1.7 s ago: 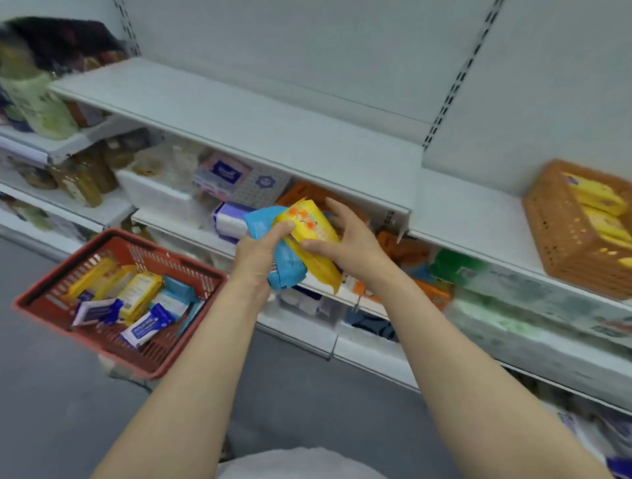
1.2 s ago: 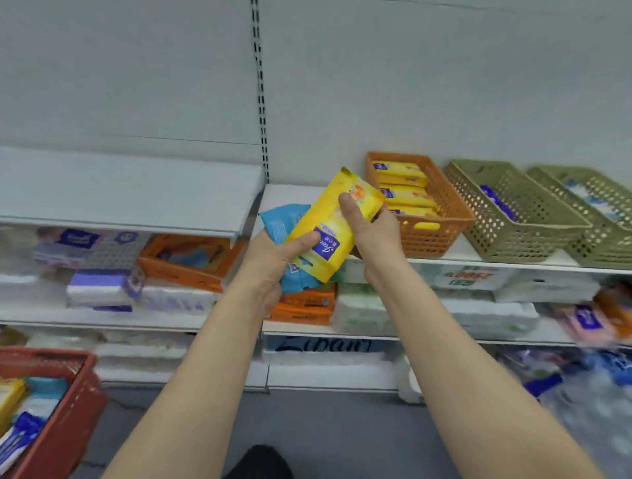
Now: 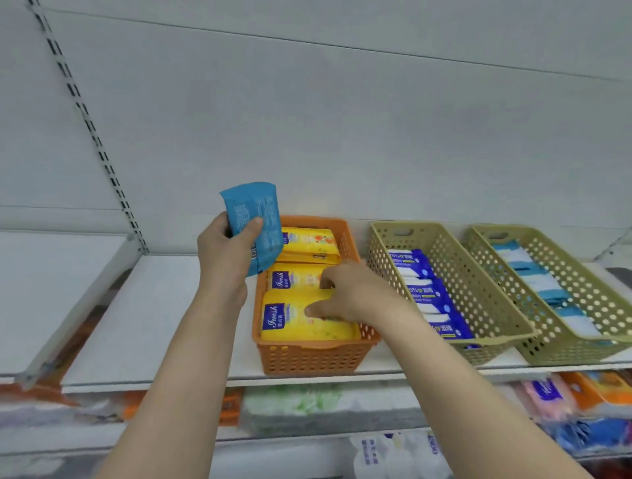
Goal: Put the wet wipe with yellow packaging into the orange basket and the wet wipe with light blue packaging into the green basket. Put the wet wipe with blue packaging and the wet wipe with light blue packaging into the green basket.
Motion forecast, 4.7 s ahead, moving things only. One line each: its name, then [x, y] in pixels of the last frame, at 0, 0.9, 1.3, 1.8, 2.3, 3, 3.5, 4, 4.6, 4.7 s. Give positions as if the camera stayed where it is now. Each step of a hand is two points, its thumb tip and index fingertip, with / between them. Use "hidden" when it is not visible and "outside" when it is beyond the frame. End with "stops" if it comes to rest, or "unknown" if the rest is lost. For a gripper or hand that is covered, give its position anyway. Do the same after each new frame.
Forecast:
light blue wet wipe pack: [254, 225] [336, 215] [363, 222] [538, 227] [560, 251] [516, 253] [527, 253] [609, 278] hidden hidden
left hand: [260, 218]/[255, 208] [331, 224]/[309, 183] [345, 215]/[329, 202] [491, 220]/[489, 214] [515, 261]/[493, 247] [516, 263]/[489, 242] [517, 261]/[492, 243] [346, 267]/[320, 230] outside outside
right hand: [304, 310]/[321, 283] [337, 220]/[346, 201] [362, 236]/[365, 223] [497, 219]/[488, 205] [535, 243]/[535, 235] [498, 254]/[488, 239] [501, 250]/[494, 235] [416, 218]/[404, 189] outside outside

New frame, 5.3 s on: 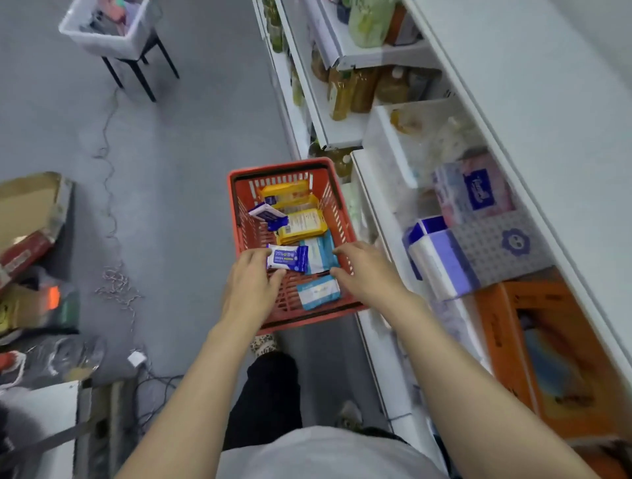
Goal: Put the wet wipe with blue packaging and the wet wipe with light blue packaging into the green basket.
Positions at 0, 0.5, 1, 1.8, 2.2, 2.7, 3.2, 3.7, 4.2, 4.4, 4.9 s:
dark blue alcohol wipe pack: [287, 258] [287, 258] [289, 255] [295, 264] [306, 255] [312, 256] [316, 245] [388, 289] outside hidden hidden
light blue wet wipe pack: [316, 254] [316, 254] [316, 254] [316, 254] [288, 258] [296, 267] [282, 241] [327, 264] outside outside hidden
left hand: [281, 267]/[270, 249] [284, 243]/[275, 235] [286, 253]/[273, 236] [286, 255]/[282, 258] [291, 256]/[278, 255] [291, 266]/[286, 264] [281, 240]/[268, 228] [327, 253]/[327, 243] outside outside unknown
right hand: [333, 268]/[336, 249] [304, 245]/[316, 242] [298, 255]/[309, 253] [296, 253]/[299, 254] [310, 250]/[313, 253] [314, 253]/[318, 253] [317, 249]/[336, 229] [389, 294]/[418, 291] outside unknown

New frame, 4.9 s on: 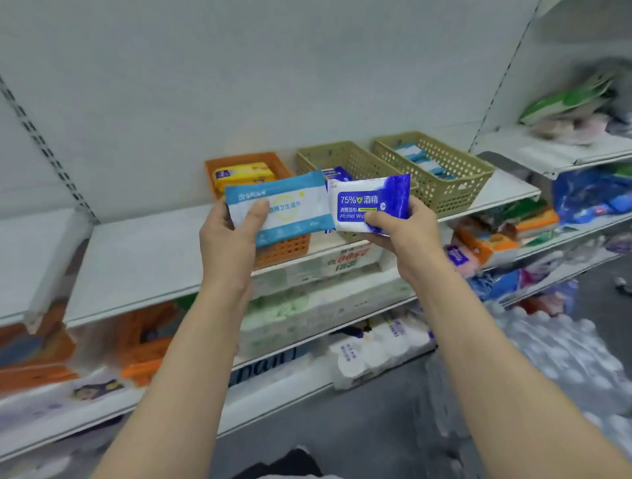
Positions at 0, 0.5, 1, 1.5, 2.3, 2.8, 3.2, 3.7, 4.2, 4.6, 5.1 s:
dark blue alcohol wipe pack: [369, 204] [373, 165] [355, 176] [352, 183] stops
light blue wet wipe pack: [279, 208] [329, 126] [338, 128] [330, 127] [432, 118] [463, 136] [453, 138] [465, 138] [471, 148] [469, 153] [474, 157]
left hand: [265, 202]/[257, 196] [313, 132]/[307, 129] [319, 135]/[308, 138] [310, 134]/[302, 135] [401, 136]/[395, 135] [411, 156]/[400, 148] [408, 155]/[397, 148] [409, 155]/[398, 148] [406, 156]/[396, 149] [406, 154]/[394, 142] [408, 153]/[397, 142]
right hand: [365, 218]/[377, 202] [378, 157]/[381, 148] [353, 167]/[357, 157] [351, 145]/[346, 142] [414, 133]/[408, 129] [439, 151]/[435, 149] [427, 153]/[423, 151] [442, 161]/[437, 159] [447, 172]/[438, 171] [447, 183]/[438, 175] [425, 170]/[411, 160]

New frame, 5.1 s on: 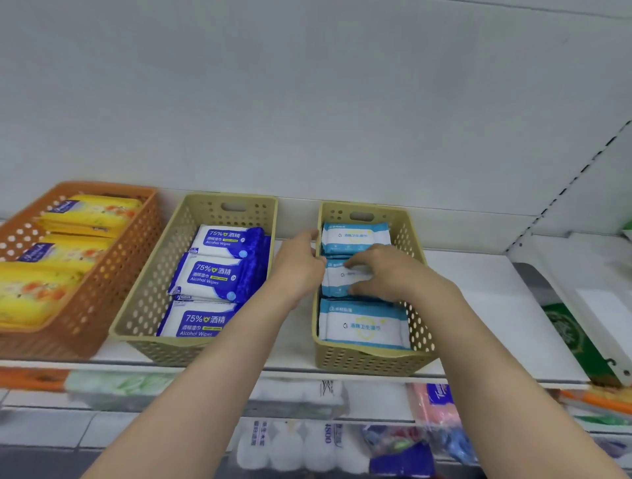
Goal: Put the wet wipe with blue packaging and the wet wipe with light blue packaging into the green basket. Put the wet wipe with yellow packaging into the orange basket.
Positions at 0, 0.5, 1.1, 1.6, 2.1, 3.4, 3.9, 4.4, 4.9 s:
left hand: [322, 253]/[319, 228] outside outside outside outside outside outside outside outside
right hand: [346, 287]/[345, 258] [87, 205]/[99, 179] outside outside outside outside outside outside outside

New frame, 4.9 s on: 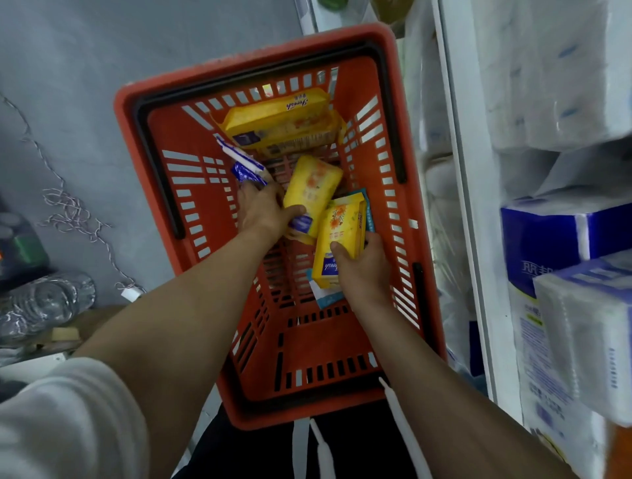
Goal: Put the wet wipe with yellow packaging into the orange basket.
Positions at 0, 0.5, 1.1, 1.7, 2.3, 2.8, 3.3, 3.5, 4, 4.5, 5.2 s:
yellow wet wipe pack: [340, 240] [340, 224] [406, 385] hidden outside outside outside outside outside outside outside
yellow wet wipe pack: [311, 198] [289, 214] [280, 405] outside hidden hidden hidden hidden outside outside outside
left hand: [301, 206]/[281, 199] [286, 216]/[267, 210] [250, 426]/[248, 360] unknown
right hand: [333, 240]/[355, 232] [336, 246]/[374, 218] [434, 456]/[449, 424] unknown

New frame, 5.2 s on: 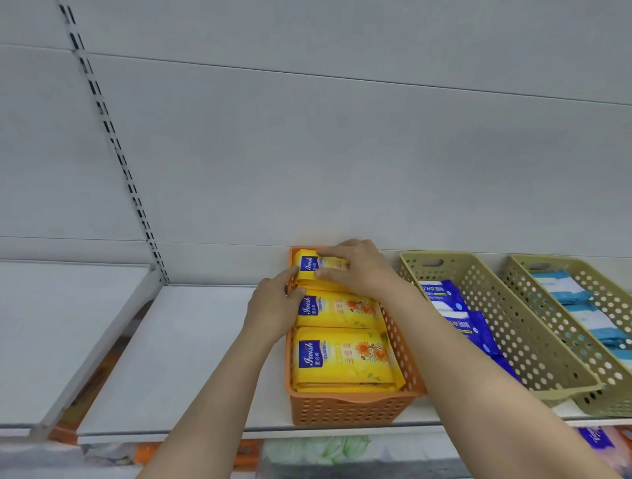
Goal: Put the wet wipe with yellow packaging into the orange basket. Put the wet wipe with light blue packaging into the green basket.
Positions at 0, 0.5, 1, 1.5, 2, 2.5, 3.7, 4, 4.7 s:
left hand: [302, 281]/[294, 260] [301, 281]/[293, 262] [244, 288]/[221, 264] outside outside outside outside outside outside
right hand: [316, 268]/[318, 247] [315, 268]/[315, 250] [293, 247]/[287, 223] outside outside outside outside outside outside

